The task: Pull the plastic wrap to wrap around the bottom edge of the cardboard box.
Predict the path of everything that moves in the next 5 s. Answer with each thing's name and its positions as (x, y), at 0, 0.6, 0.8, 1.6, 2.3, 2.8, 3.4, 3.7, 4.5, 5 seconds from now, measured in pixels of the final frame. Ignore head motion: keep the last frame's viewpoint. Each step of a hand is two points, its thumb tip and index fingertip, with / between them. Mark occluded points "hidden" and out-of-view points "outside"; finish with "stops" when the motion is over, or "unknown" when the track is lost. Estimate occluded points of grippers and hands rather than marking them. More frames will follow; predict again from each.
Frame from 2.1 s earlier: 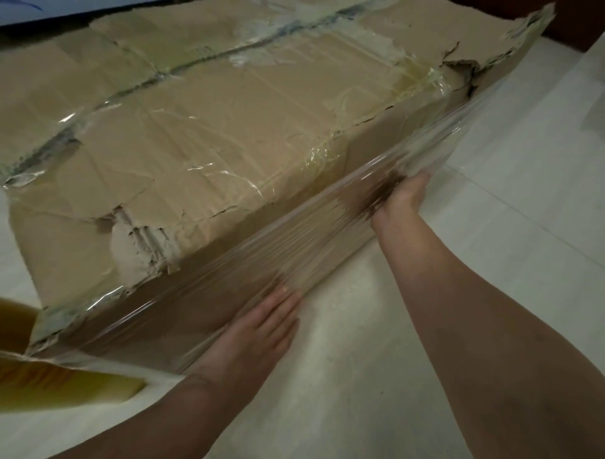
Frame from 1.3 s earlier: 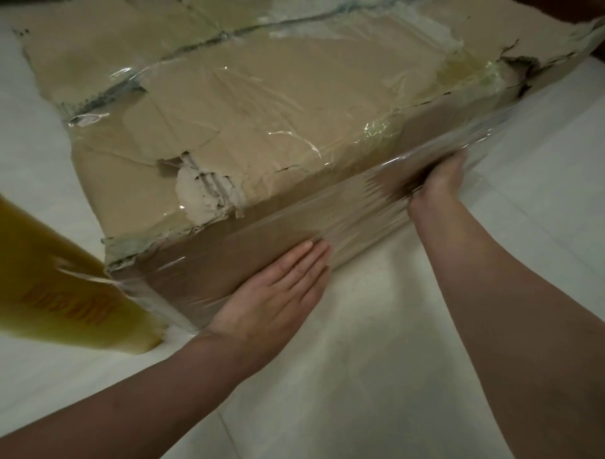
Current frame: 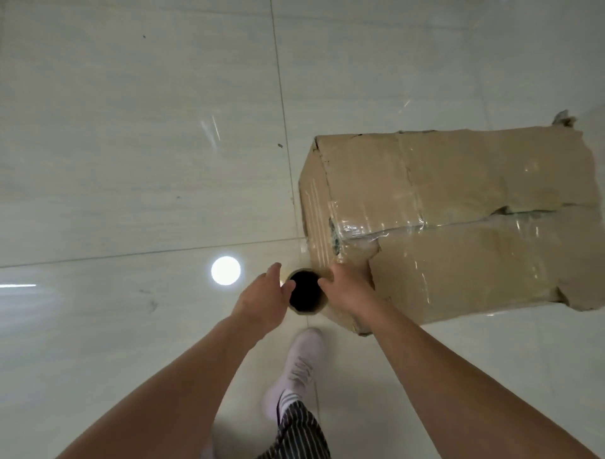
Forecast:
yellow roll of plastic wrap: (303, 290) (298, 294) (292, 288) (286, 293) (282, 280) (273, 264) (264, 251) (267, 252) (270, 244) (261, 224)
left hand: (291, 274)/(278, 257) (288, 276)/(294, 256) (277, 267)/(285, 250) (291, 244)/(294, 255) (273, 250)/(282, 237) (270, 233)/(278, 219) (249, 233)/(256, 221) (267, 213)/(268, 209) (266, 203)/(269, 195) (257, 182)/(258, 176)
right hand: (318, 277)/(328, 280) (318, 282)/(314, 284) (309, 266)/(303, 268) (303, 256)/(307, 257) (298, 254)/(309, 242) (293, 244)/(303, 222) (285, 225)/(293, 212) (280, 247)/(290, 229) (291, 223)/(296, 216) (282, 194)/(287, 185)

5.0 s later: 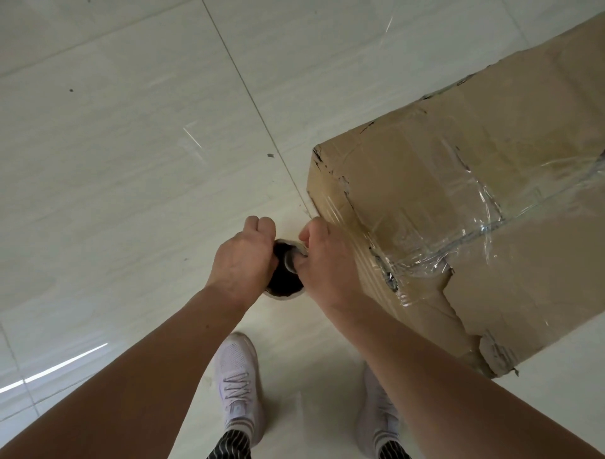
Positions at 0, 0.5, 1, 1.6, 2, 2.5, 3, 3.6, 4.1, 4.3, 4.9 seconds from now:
yellow roll of plastic wrap: (285, 269) (294, 258) (285, 248) (271, 239) (262, 235) (272, 241) (247, 189) (270, 211) (273, 174) (283, 182) (259, 153)
left hand: (264, 244)/(262, 236) (253, 266)/(268, 242) (262, 229)/(257, 216) (253, 217)/(253, 207) (242, 215)/(240, 200) (266, 206)/(271, 198) (234, 167)/(230, 158) (270, 177)/(280, 169) (257, 149)/(254, 138) (274, 152)/(278, 138) (245, 129)/(244, 119)
right hand: (300, 247)/(302, 234) (317, 246)/(315, 233) (302, 227)/(306, 209) (287, 216)/(283, 206) (278, 211)/(286, 195) (292, 227)/(296, 214) (259, 166)/(259, 152) (293, 210)/(297, 198) (292, 166)/(299, 155) (299, 188)/(306, 179) (280, 136)/(285, 131)

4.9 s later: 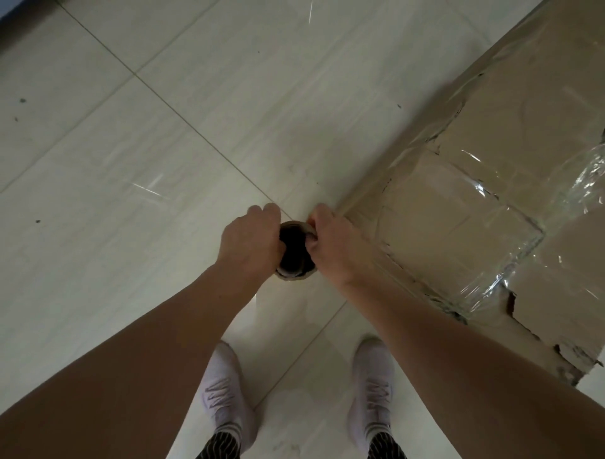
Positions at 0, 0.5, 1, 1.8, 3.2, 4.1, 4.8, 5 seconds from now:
yellow roll of plastic wrap: (295, 251) (296, 243) (294, 266) (292, 199) (310, 145) (325, 142) (341, 117) (343, 118)
left hand: (272, 233)/(267, 223) (279, 219)/(278, 207) (290, 229)/(298, 219) (287, 165)/(290, 158) (314, 119)/(317, 106) (346, 114)/(357, 116) (319, 96)/(344, 88) (343, 99)/(365, 95)
right hand: (310, 227)/(310, 219) (311, 232)/(318, 224) (314, 257)/(319, 244) (325, 189)/(322, 179) (330, 153)/(339, 144) (343, 151)/(354, 149) (347, 129)/(366, 128) (349, 131)/(367, 129)

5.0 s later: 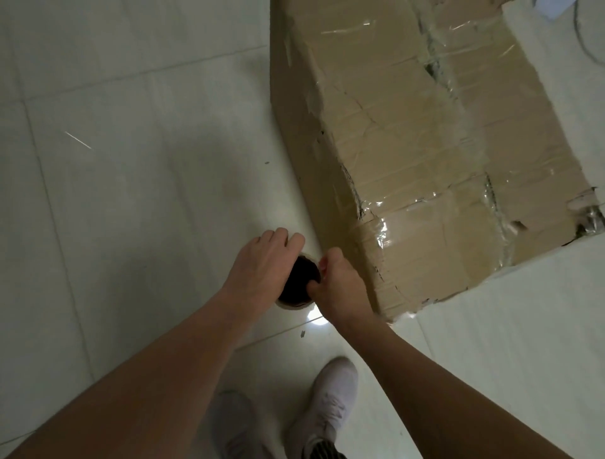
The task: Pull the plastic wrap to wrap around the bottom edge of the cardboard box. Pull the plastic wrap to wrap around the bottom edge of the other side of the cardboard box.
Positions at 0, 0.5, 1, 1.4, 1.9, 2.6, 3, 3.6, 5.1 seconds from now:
yellow roll of plastic wrap: (299, 282) (293, 256) (304, 261) (297, 257) (300, 231) (290, 206) (286, 215) (282, 201) (267, 173)
left hand: (281, 271)/(290, 252) (279, 230)/(279, 215) (291, 220)/(295, 203) (292, 208)/(297, 199) (285, 186)/(285, 170) (272, 163)/(272, 151) (262, 170)/(264, 154) (269, 146)/(275, 135) (346, 225)/(365, 213)
right hand: (311, 279)/(320, 266) (314, 234)/(306, 220) (314, 243)/(327, 228) (316, 224)/(311, 213) (302, 220)/(318, 210) (305, 175)/(305, 166) (293, 182)/(302, 171) (291, 166)/(294, 158) (428, 205)/(431, 187)

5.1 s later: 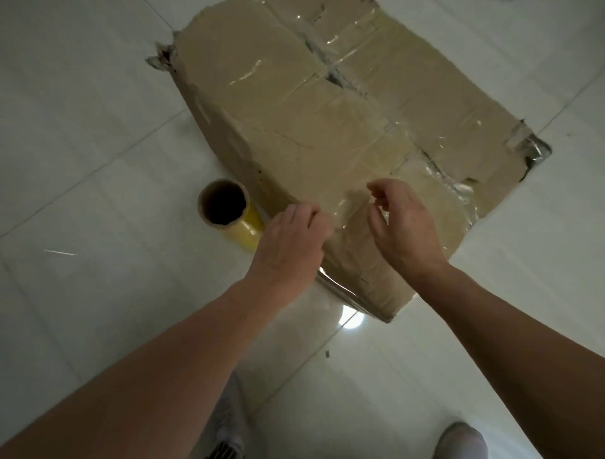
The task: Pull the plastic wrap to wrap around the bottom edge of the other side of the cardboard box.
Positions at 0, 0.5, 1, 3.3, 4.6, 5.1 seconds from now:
left hand: (308, 249)/(320, 231) (447, 329)/(456, 326) (442, 291)/(444, 273) (405, 303)/(436, 283) unknown
right hand: (371, 203)/(369, 185) (503, 254)/(517, 230) (487, 231)/(499, 214) (498, 197)/(500, 189) unknown

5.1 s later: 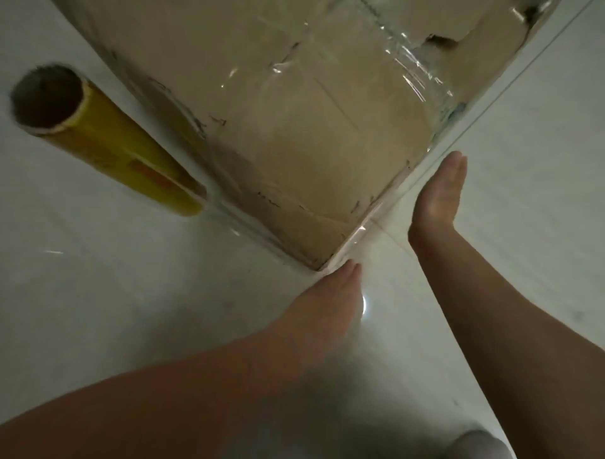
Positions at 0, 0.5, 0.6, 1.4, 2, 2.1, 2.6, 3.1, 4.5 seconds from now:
yellow roll of plastic wrap: (113, 144) (113, 144) (113, 144) (128, 156) (121, 178) (116, 165) (105, 138) (85, 126) (60, 94)
left hand: (343, 297)/(345, 282) (27, 334)/(92, 303) outside/(19, 248) (38, 46)/(58, 43) (47, 79)/(74, 79) (39, 69)/(63, 68) (15, 51)/(26, 38) outside/(1, 17) outside
right hand: (456, 150)/(461, 154) (306, 217)/(339, 205) (223, 205)/(264, 195) (84, 88)/(122, 125) (79, 116)/(114, 121) (70, 101)/(105, 103) (51, 73)/(79, 65) (46, 59)/(58, 47) outside

